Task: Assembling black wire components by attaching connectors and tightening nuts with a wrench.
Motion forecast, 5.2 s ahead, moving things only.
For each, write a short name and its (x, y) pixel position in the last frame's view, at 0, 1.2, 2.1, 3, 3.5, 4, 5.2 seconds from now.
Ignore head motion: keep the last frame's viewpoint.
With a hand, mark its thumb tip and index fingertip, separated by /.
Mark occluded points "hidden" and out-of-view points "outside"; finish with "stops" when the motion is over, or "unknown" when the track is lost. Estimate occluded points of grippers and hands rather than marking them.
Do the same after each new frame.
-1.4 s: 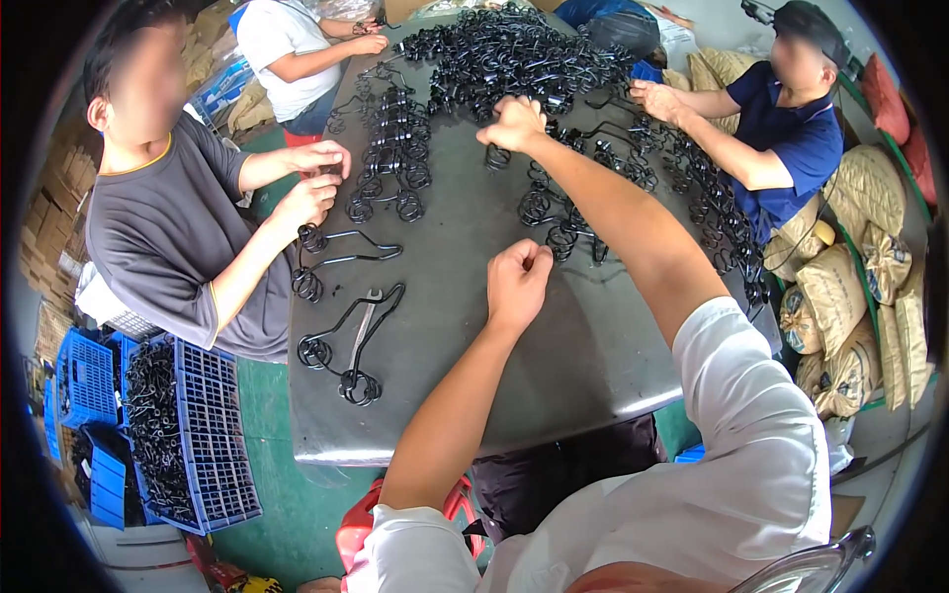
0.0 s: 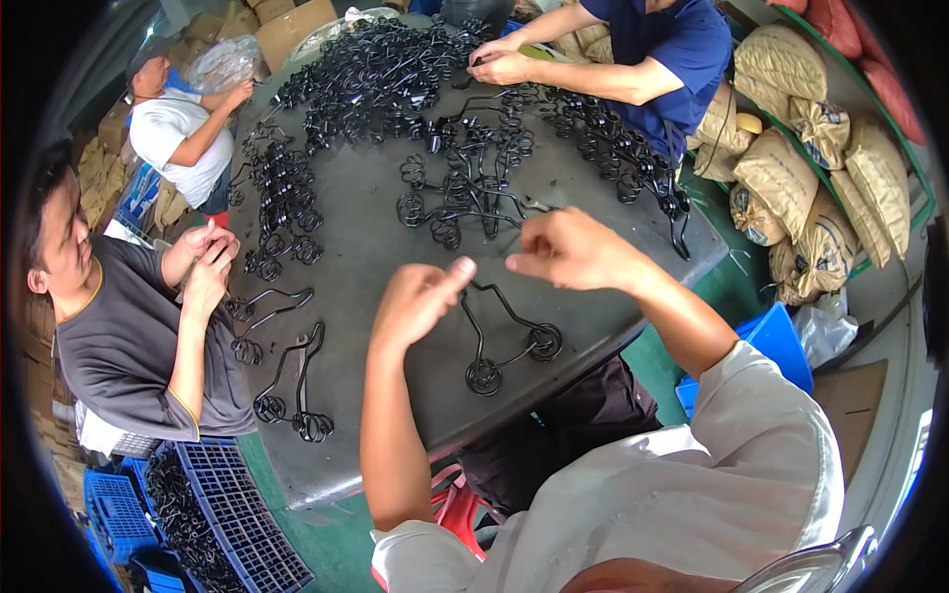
black clamp connector with bolt: hidden (423, 128) (435, 225) (431, 232) (426, 246) (422, 248) (425, 228)
round black clamp plate: hidden hidden hidden (440, 215) (438, 239) (432, 239) (439, 225)
left hand: (468, 266)/(442, 303) (493, 275)/(487, 306) (429, 249)/(414, 232) (429, 263)/(411, 233) (405, 259)/(406, 235) (393, 240)/(412, 241) (424, 246)/(419, 227)
right hand: (514, 266)/(540, 260) (420, 132)/(429, 128) (453, 228)/(458, 226) (454, 219)/(448, 211) (447, 227)/(439, 227) (443, 230)/(437, 231) (444, 232)/(430, 216)

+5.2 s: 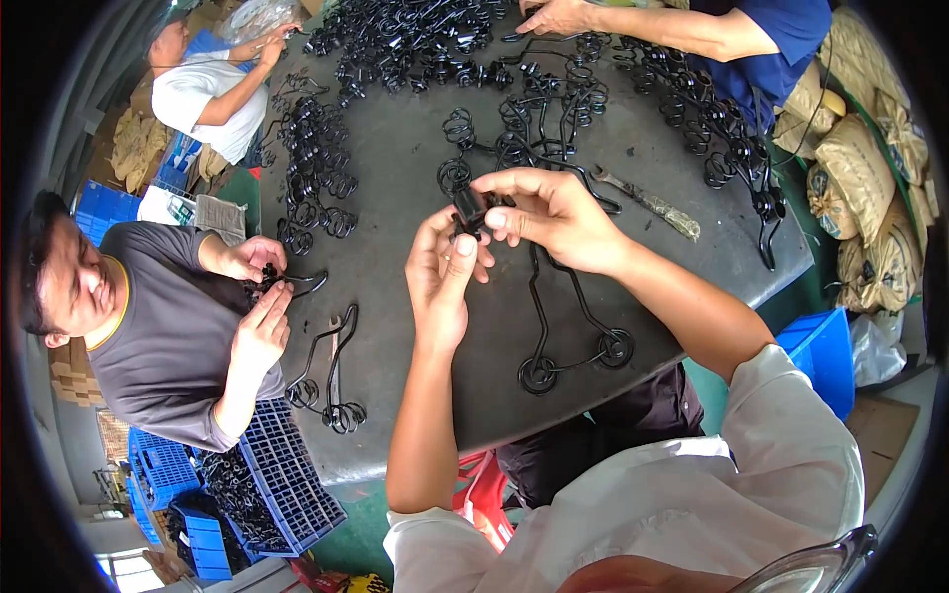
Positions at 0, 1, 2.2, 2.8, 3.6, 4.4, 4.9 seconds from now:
black clamp connector with bolt: (470, 209) (469, 237) (475, 238) (475, 234) (478, 232) (467, 236) (493, 247)
small black nut: hidden hidden (499, 239) (499, 231) (505, 236) (573, 257) (607, 268)
round black clamp plate: (488, 206) (482, 235) (488, 239) (488, 232) (491, 236) (484, 239) (513, 247)
left hand: (467, 235)/(464, 205) (467, 248)/(458, 224) (476, 242)/(468, 225) (477, 239)/(471, 222) (468, 230)/(479, 225) (455, 237)/(459, 225) (486, 246)/(485, 230)
right hand: (492, 217)/(477, 194) (495, 230)/(514, 235) (498, 229)/(503, 224) (499, 218)/(507, 219) (518, 232)/(509, 222) (590, 242)/(587, 226) (557, 253)/(540, 219)

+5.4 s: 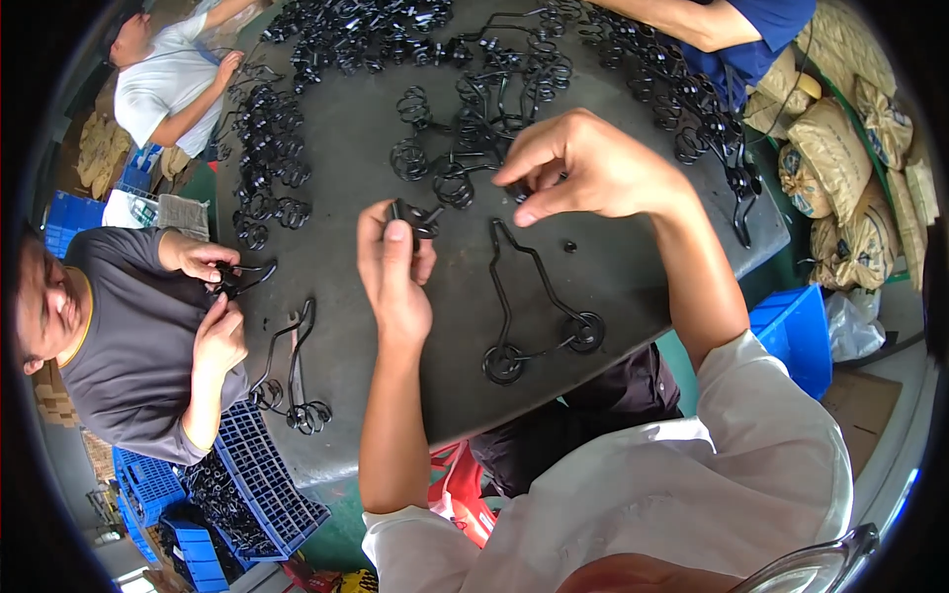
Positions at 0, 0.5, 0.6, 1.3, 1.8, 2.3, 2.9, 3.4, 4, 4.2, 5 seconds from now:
black clamp connector with bolt: (412, 221) (412, 222) (419, 223) (449, 223) (459, 194) (461, 193) (460, 199) (473, 207) (469, 211) (466, 213) (498, 250)
round black clamp plate: (517, 190) hidden hidden hidden (568, 248) (568, 248) (568, 248) hidden hidden hidden hidden
left hand: (396, 218)/(408, 210) (391, 219)/(408, 212) (400, 221)/(413, 211) (465, 229)/(444, 201) (438, 221)/(437, 190) (425, 211)/(432, 200) (430, 223)/(432, 207) (450, 235)/(445, 207) (435, 215)/(448, 213) (432, 214)/(447, 213) (495, 285)/(476, 249)
right hand: (527, 223)/(507, 184) (566, 259)/(561, 225) (558, 244)/(554, 209) (475, 236)/(447, 198) (479, 212)/(457, 164) (475, 210)/(459, 173) (476, 213)/(460, 176) (494, 228)/(460, 192) (490, 224)/(451, 199) (489, 223)/(452, 199) (525, 266)/(497, 241)

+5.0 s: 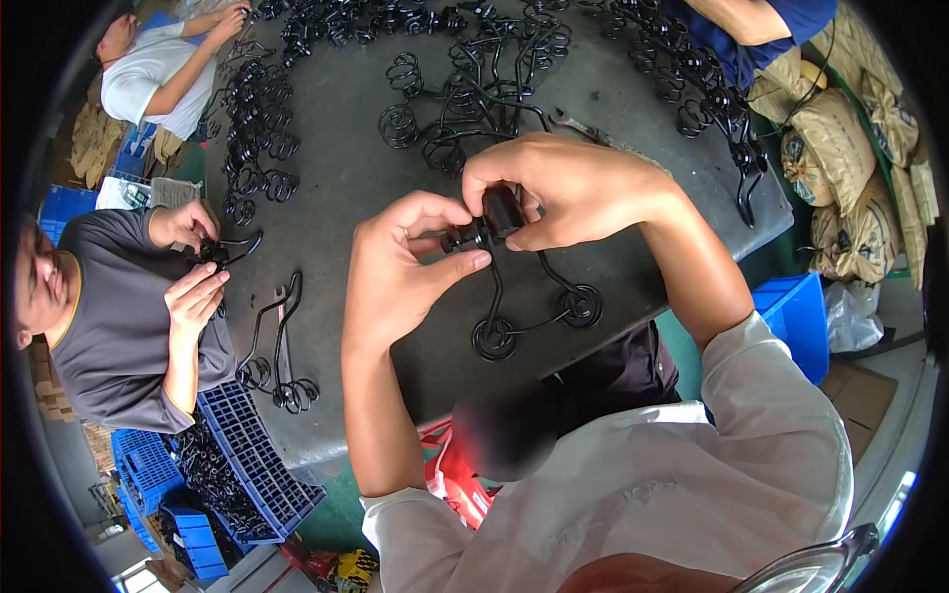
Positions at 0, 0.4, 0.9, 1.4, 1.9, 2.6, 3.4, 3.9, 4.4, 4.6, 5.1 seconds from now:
black clamp connector with bolt: (489, 219) (495, 241) (480, 236) (478, 231) (478, 230) (474, 236) (500, 238) (498, 243) stops
left hand: (487, 257)/(467, 218) (493, 278)/(471, 251) (476, 274)/(455, 234) (457, 261)/(445, 230) (462, 264)/(450, 237) (461, 261)/(447, 241) (464, 254)/(456, 240) (470, 259)/(463, 253) (471, 269)/(466, 260) (469, 269)/(466, 260) (468, 262)/(461, 247)
right hand: (518, 237)/(488, 209) (518, 256)/(493, 233) (505, 249)/(481, 231) (502, 243)/(483, 224) (502, 246)/(484, 221) (494, 249)/(486, 231) (517, 259)/(501, 228) (504, 263)/(498, 240) (515, 266)/(509, 252) (512, 265)/(510, 254) (507, 260)/(504, 249)

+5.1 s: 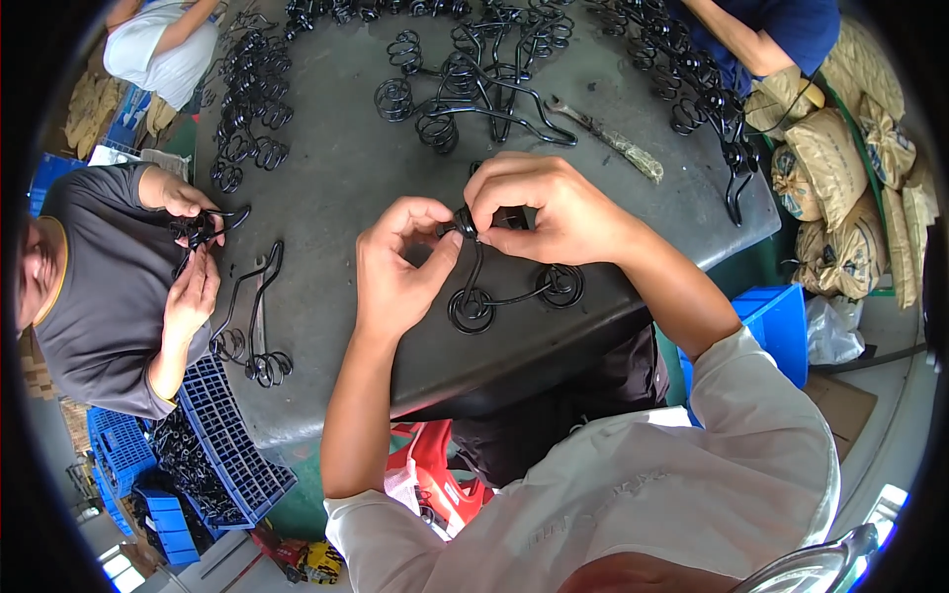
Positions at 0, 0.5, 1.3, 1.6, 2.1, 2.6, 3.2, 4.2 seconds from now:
left hand: (454, 238)/(448, 222) (452, 236)/(444, 225) (474, 240)/(470, 198) (482, 235)/(473, 201) (471, 236)/(465, 205) (458, 229)/(477, 199) (447, 230)/(447, 209) (468, 229)/(464, 202)
right hand: (494, 236)/(492, 224) (489, 236)/(492, 224) (489, 231)/(484, 206) (502, 232)/(492, 209) (501, 232)/(494, 204) stops

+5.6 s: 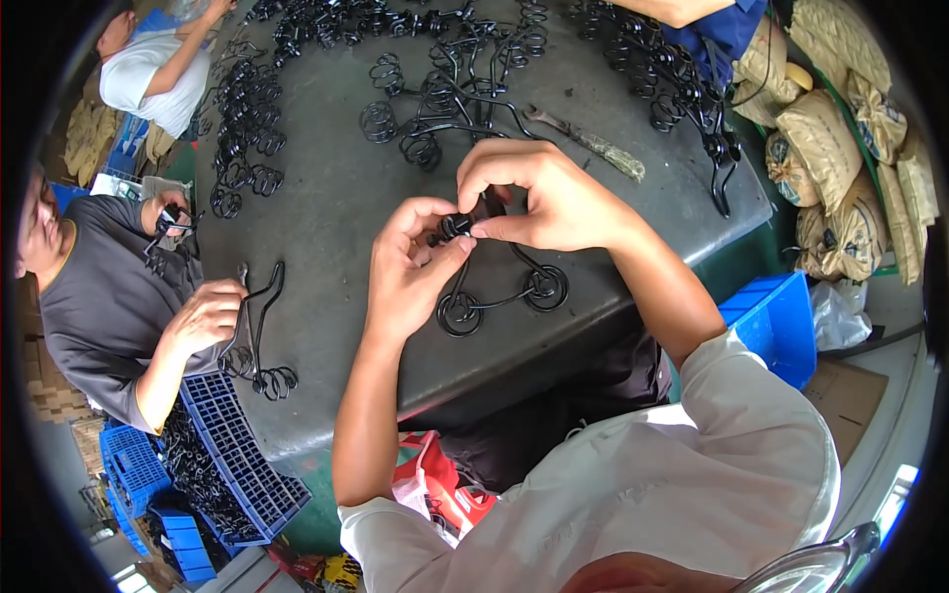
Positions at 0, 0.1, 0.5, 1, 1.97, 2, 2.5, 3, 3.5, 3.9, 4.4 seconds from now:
left hand: (470, 241)/(458, 210) (470, 241)/(458, 210) (472, 239)/(463, 205) (458, 234)/(447, 189) (450, 236)/(448, 204) (450, 235)/(449, 204) (459, 231)/(455, 197) (460, 229)/(458, 197) (482, 230)/(465, 194) (477, 226)/(462, 183) (474, 239)/(466, 200)

